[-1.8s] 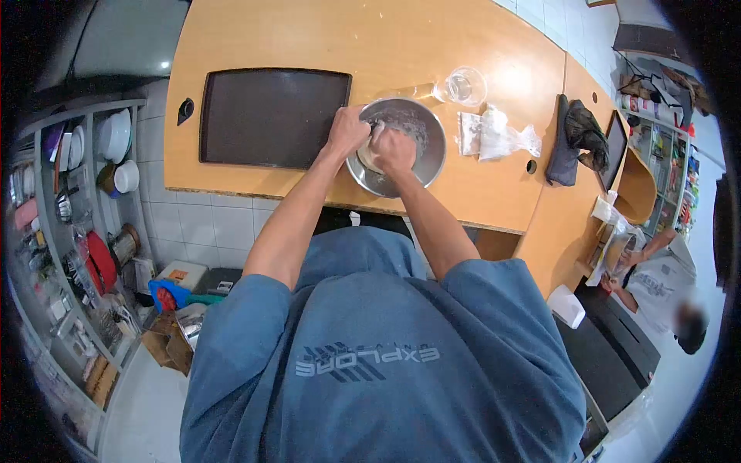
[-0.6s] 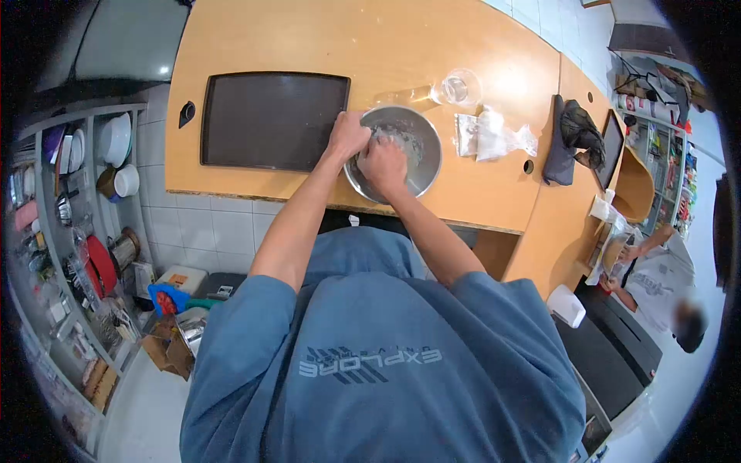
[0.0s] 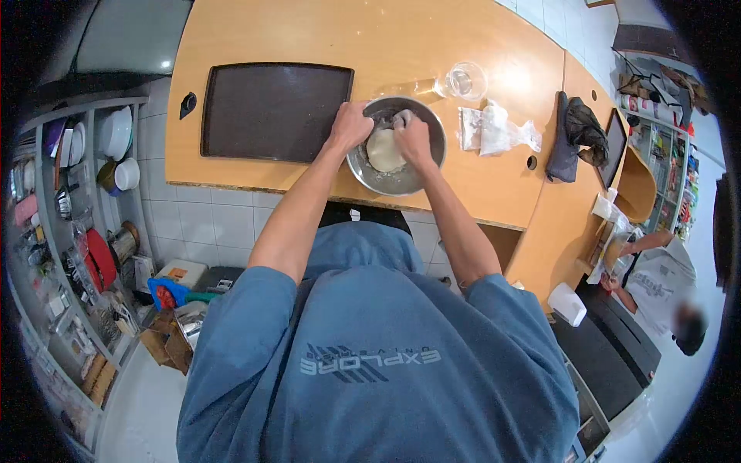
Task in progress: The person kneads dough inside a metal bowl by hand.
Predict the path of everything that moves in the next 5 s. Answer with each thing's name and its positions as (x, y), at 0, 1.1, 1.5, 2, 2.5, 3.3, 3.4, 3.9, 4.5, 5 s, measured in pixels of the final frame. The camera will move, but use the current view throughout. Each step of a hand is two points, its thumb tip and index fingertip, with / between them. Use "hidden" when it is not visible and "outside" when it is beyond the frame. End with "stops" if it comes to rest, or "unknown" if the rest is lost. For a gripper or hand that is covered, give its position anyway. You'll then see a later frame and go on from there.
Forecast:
left hand: (366, 118)/(373, 107) (369, 122)/(379, 110) (367, 119)/(377, 106) (366, 120)/(375, 105) (365, 120)/(373, 110) (363, 121)/(372, 107) (362, 119)/(369, 106) (361, 121)/(371, 108) (360, 126)/(366, 112) (373, 105)/(368, 110)
right hand: (394, 120)/(395, 123) (376, 136)/(386, 137) (378, 123)/(386, 125) (385, 155)/(393, 137) (379, 142)/(386, 135) (373, 142)/(386, 135) (372, 154)/(387, 146) (372, 133)/(383, 138) (386, 162)/(397, 142) (372, 143)/(383, 136)

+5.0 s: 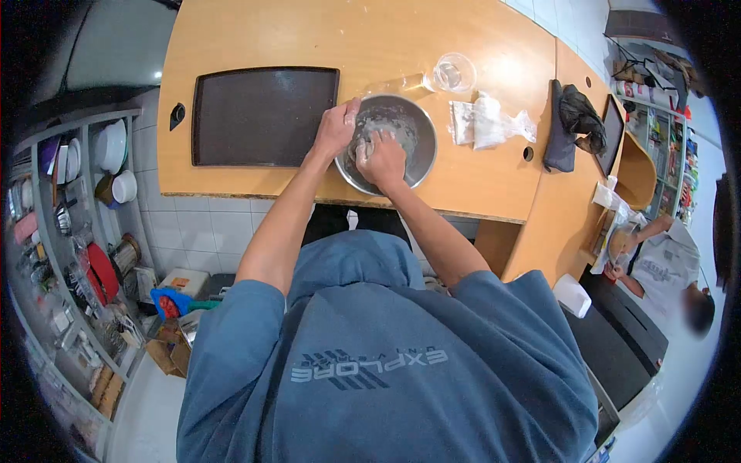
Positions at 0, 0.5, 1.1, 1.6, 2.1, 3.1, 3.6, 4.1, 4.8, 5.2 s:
pale dough ball: (369, 155) (364, 147) (365, 163) (362, 154) (372, 149) (368, 144) (375, 145) (364, 153) (376, 141) (379, 159)
left hand: (360, 104)/(356, 109) (351, 115)/(358, 104) (354, 116)/(360, 106) (357, 114)/(361, 105) (358, 114)/(361, 104) (344, 153)/(332, 136) stops
right hand: (361, 142)/(373, 135) (363, 118)/(374, 129) (363, 148)/(375, 146) (362, 127)/(374, 135) (368, 140)/(379, 136) (366, 131)/(379, 125) (365, 143)/(383, 125) (360, 144)/(370, 140) (371, 114)/(379, 122) (382, 136)/(384, 136)

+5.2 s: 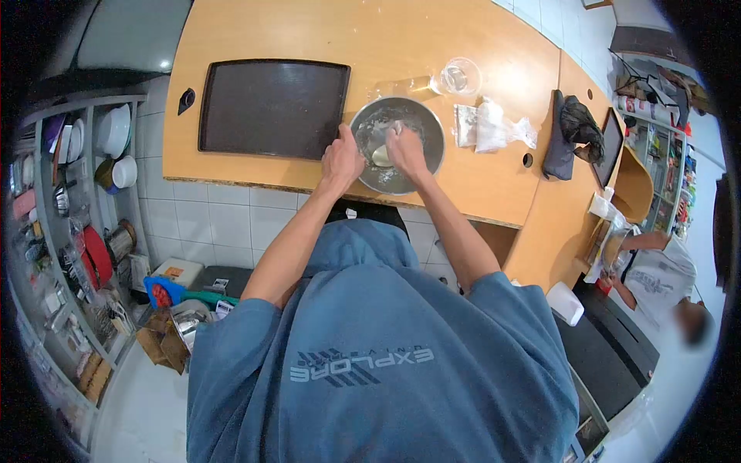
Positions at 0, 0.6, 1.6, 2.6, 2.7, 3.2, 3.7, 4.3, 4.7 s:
pale dough ball: (383, 155) (369, 145) (377, 154) (378, 148) (373, 148) (366, 145) (367, 141) (379, 155) (376, 154)
right hand: (388, 133)/(390, 133) (369, 135)/(378, 133) (380, 136)/(386, 137) (374, 126)/(389, 125) (373, 128)/(387, 128) (365, 134)/(375, 130) (366, 117)/(376, 120) (384, 138)/(393, 129) (379, 136)/(389, 134)

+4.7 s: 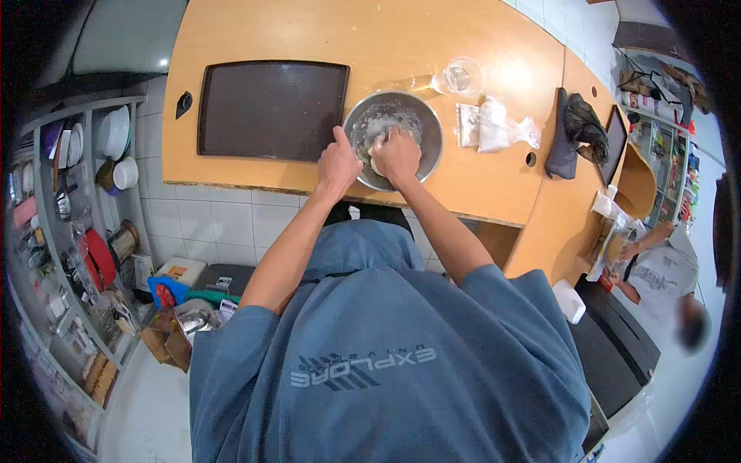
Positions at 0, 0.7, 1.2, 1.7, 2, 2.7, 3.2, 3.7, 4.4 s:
right hand: (380, 137)/(391, 136) (382, 124)/(391, 123) (370, 147)/(382, 142) (369, 125)/(378, 129) (365, 128)/(379, 129) (386, 160)/(391, 136) (375, 156)/(379, 137) (370, 151)/(379, 130) (370, 136)/(381, 136)

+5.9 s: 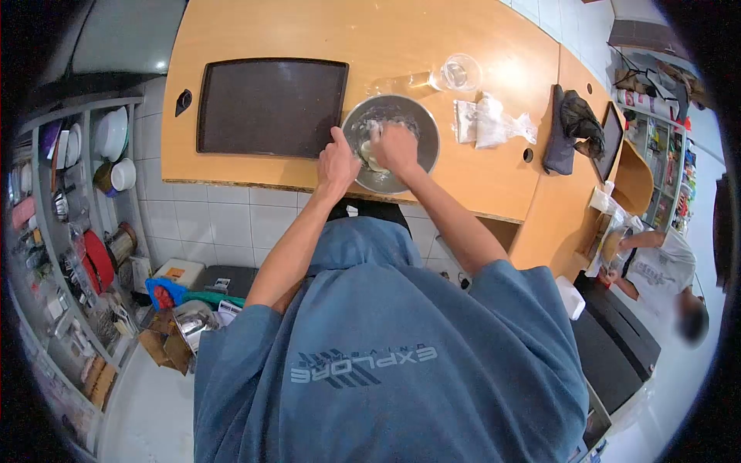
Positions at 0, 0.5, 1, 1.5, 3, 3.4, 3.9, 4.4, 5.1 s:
right hand: (373, 127)/(383, 135) (372, 126)/(380, 128) (378, 112)/(386, 116) (367, 145)/(375, 146) (371, 136)/(379, 134) (380, 131)/(386, 137) (386, 116)/(393, 122) (370, 140)/(379, 139) (377, 119)/(383, 132)

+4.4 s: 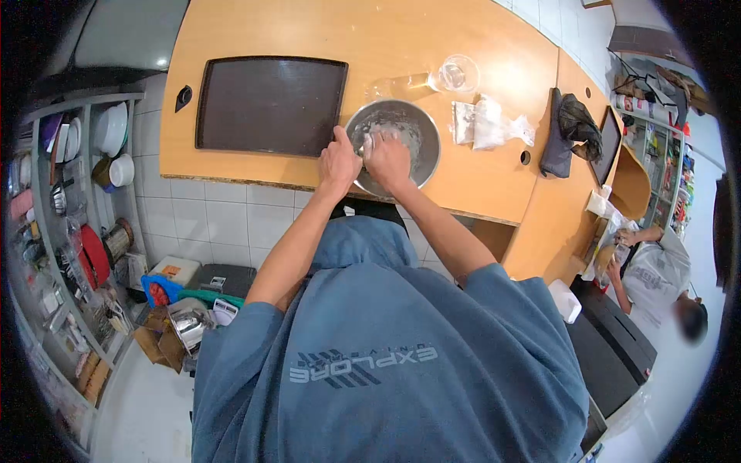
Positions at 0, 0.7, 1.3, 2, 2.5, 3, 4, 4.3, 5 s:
right hand: (368, 139)/(376, 139) (375, 118)/(381, 131) (364, 140)/(375, 140) (366, 133)/(375, 138) (369, 136)/(378, 134) (372, 139)/(381, 136) (382, 121)/(388, 121) (365, 145)/(374, 142) (368, 126)/(379, 134)

